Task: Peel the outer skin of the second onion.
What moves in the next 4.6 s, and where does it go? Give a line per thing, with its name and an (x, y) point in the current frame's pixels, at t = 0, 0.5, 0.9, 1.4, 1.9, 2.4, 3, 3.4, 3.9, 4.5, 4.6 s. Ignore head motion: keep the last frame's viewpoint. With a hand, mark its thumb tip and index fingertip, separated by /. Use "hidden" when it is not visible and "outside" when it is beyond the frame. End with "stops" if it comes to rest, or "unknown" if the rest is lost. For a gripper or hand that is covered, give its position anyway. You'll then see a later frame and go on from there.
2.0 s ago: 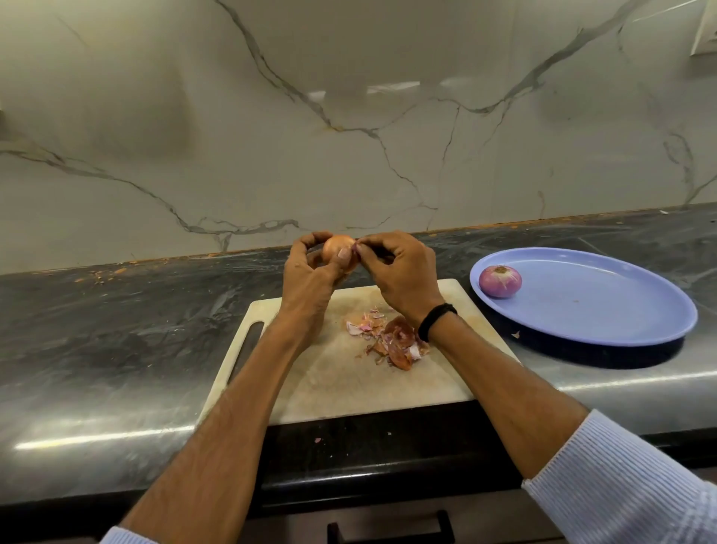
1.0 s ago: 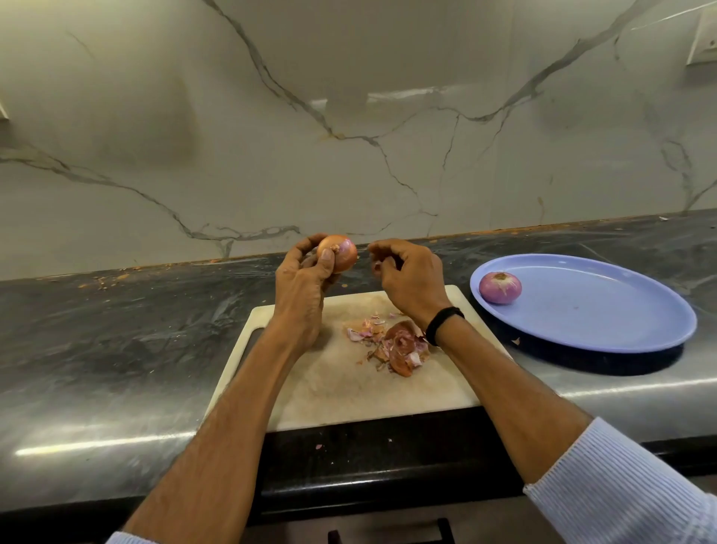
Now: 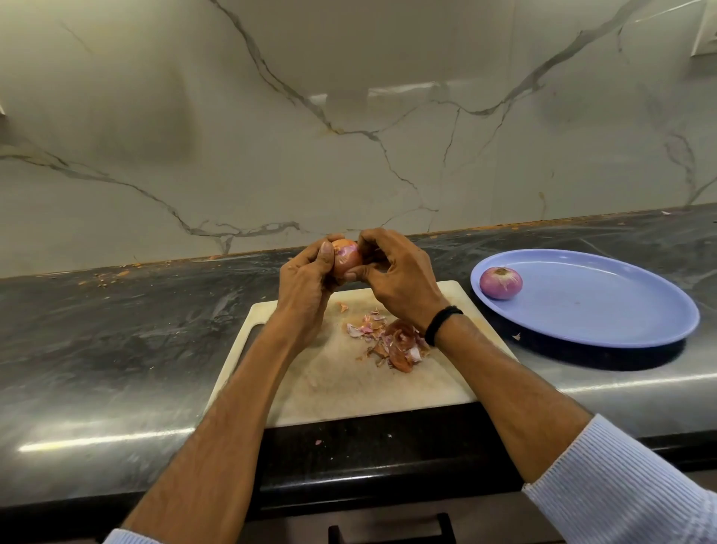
red onion with papery skin: (345, 257) (344, 252) (346, 256) (347, 259) (345, 256) (337, 249) stops
left hand: (325, 245)/(344, 242) (330, 245)/(338, 240) (342, 248)/(337, 242) (346, 253)/(338, 245) (340, 247)/(335, 244) (336, 253)/(327, 238) (335, 255)/(330, 235) (327, 252)/(330, 241) (315, 249)/(329, 242) (321, 244)/(327, 235) (324, 245)/(329, 236)
right hand: (353, 267)/(359, 244) (353, 266)/(362, 252) (351, 267)/(355, 249) (353, 269)/(356, 256) (365, 265)/(359, 266) (349, 250)/(357, 264) (357, 257)/(355, 268) (355, 257)/(353, 264) (377, 248)/(380, 252) (342, 262)/(358, 251) (346, 265)/(358, 249)

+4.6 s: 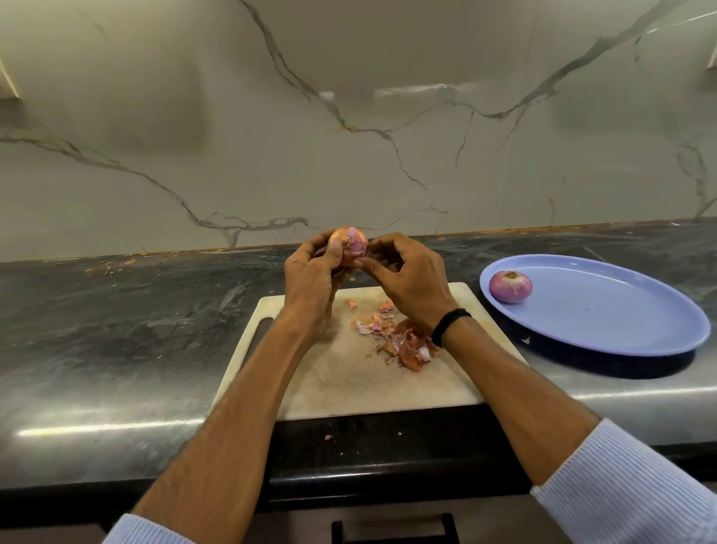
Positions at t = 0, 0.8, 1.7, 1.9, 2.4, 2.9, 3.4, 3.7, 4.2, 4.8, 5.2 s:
red onion with papery skin: (348, 246) (348, 249) (356, 255) (360, 256) (359, 255) (351, 251) (357, 253) (345, 245) (347, 246) (368, 256) (365, 259)
left hand: (337, 241)/(342, 232) (332, 242)/(343, 238) (350, 249)/(351, 236) (355, 252)/(354, 238) (350, 254)/(355, 238) (340, 248)/(344, 234) (342, 254)/(351, 238) (332, 255)/(341, 237) (331, 248)/(339, 229) (361, 260)/(363, 237) (371, 256)/(367, 243)
right hand: (359, 261)/(371, 247) (393, 248)/(385, 243) (374, 256)/(379, 255) (377, 257)/(384, 257) (377, 254)/(383, 256) (364, 243)/(373, 240) (381, 243)/(384, 250) (385, 246)/(388, 252) (366, 247)/(363, 249) (384, 248)/(386, 259) (384, 244)/(382, 254)

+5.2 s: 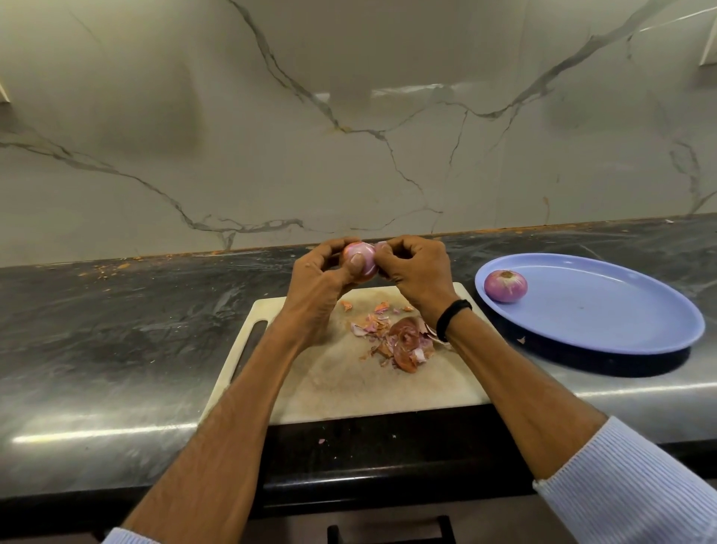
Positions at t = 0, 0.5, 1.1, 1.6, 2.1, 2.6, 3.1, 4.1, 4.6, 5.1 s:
red onion with papery skin: (358, 260) (344, 246) (365, 260) (361, 254) (357, 258) (353, 258) (357, 265) (346, 258) (355, 256) (348, 256)
left hand: (364, 258)/(360, 244) (340, 242)/(342, 229) (364, 268)/(366, 241) (349, 265)/(354, 239) (363, 269)/(349, 234) (357, 275)/(350, 232) (358, 285)/(362, 245) (356, 272)/(347, 235) (354, 270)/(351, 236) (339, 246)/(353, 236)
right hand: (377, 246)/(376, 256) (389, 250)/(385, 277) (380, 241)/(377, 244) (399, 255)/(389, 243) (376, 245)/(372, 239) (366, 258)/(368, 245) (365, 266)/(369, 255) (369, 255)/(366, 248) (385, 249)/(383, 254) (365, 249)/(368, 238)

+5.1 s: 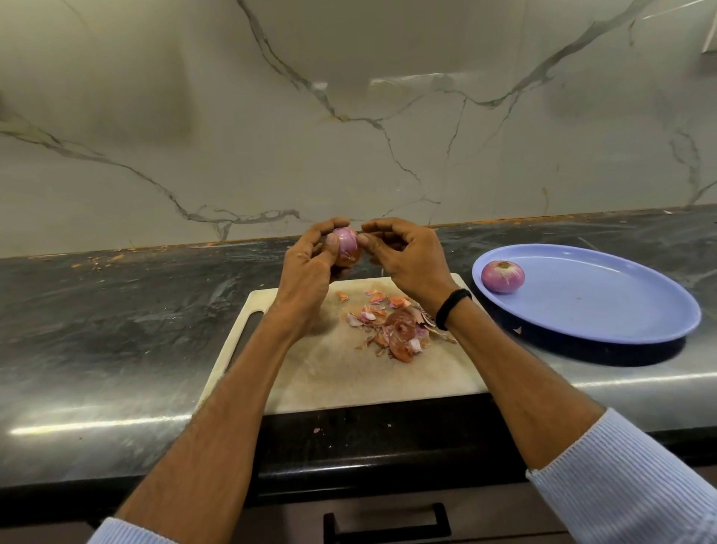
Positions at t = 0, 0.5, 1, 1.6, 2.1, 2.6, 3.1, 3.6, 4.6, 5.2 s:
red onion with papery skin: (344, 246) (352, 251) (351, 252) (339, 256) (339, 264) (343, 266) (338, 260) (337, 259) (320, 247) (340, 254)
left hand: (335, 236)/(349, 225) (346, 243)/(357, 233) (338, 243)/(356, 235) (316, 225)/(340, 246) (321, 227)/(343, 258) (329, 226)/(341, 267) (318, 221)/(334, 262) (319, 223)/(330, 262) (292, 225)/(320, 245) (330, 224)/(329, 239)
right hand: (361, 238)/(364, 227) (360, 242)/(360, 256) (370, 250)/(365, 246) (360, 252)/(354, 237) (352, 259)/(354, 252) (340, 282)/(353, 259) (343, 272)/(367, 267) (343, 269)/(350, 248) (366, 264)/(363, 259) (357, 254)/(354, 239)

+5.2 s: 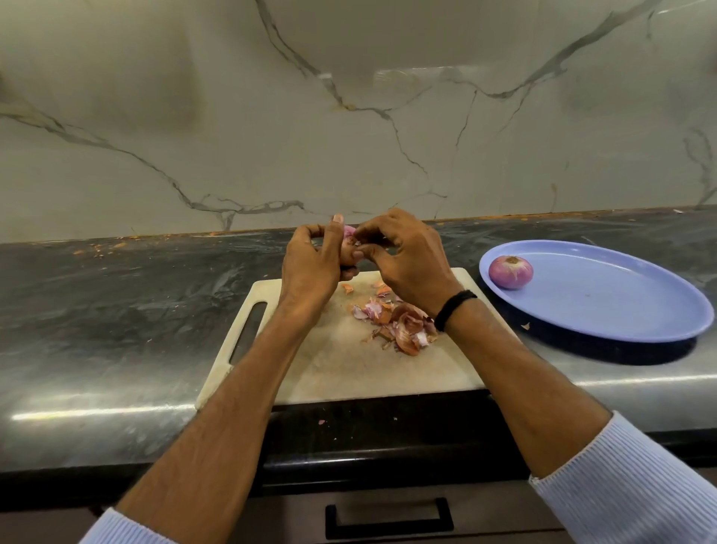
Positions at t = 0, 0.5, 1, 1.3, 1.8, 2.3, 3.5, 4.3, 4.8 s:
red onion with papery skin: (347, 245) (342, 237) (346, 242) (345, 247) (344, 246) (351, 243) (359, 237) (376, 255) (366, 249)
left hand: (338, 213)/(336, 229) (324, 216)/(338, 231) (329, 214)/(347, 237) (335, 220)/(339, 235) (334, 224)/(335, 234) (336, 221)/(344, 226) (334, 213)/(370, 225) (359, 239)/(382, 238) (343, 240)/(367, 238)
right hand: (365, 245)/(361, 230) (382, 244)/(378, 244) (351, 252)/(358, 228) (348, 259)/(361, 245) (350, 250)/(359, 238) (374, 237)/(371, 240) (365, 215)/(366, 226) (396, 245)/(402, 264) (407, 247)/(419, 262)

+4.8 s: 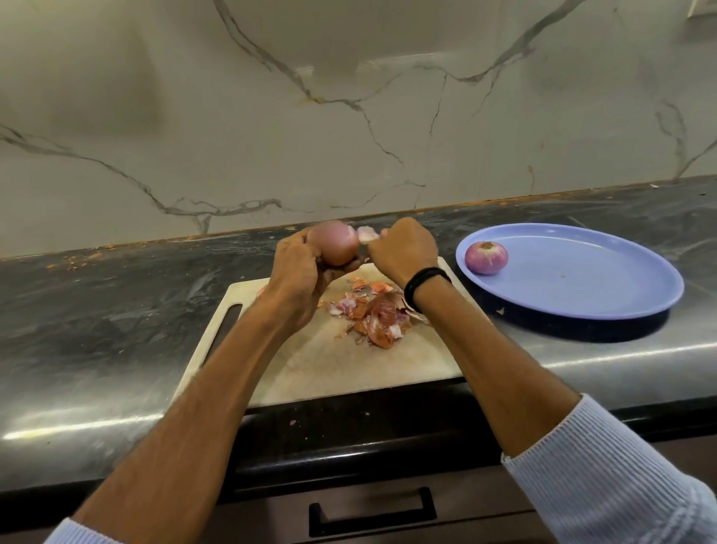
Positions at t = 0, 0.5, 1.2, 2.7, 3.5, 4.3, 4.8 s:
red onion with papery skin: (335, 243) (321, 241) (326, 245) (333, 244) (322, 237) (319, 236) (316, 237)
left hand: (311, 237)/(335, 232) (294, 233)/(316, 231) (300, 236)/(322, 232) (306, 213)/(343, 238) (299, 213)/(326, 237) (295, 218)/(320, 239) (292, 214)/(315, 230)
right hand: (379, 240)/(390, 254) (374, 260)/(376, 265) (356, 277)/(359, 283) (330, 238)/(350, 234) (331, 239)/(345, 235) (340, 239)/(344, 231) (330, 238)/(340, 227)

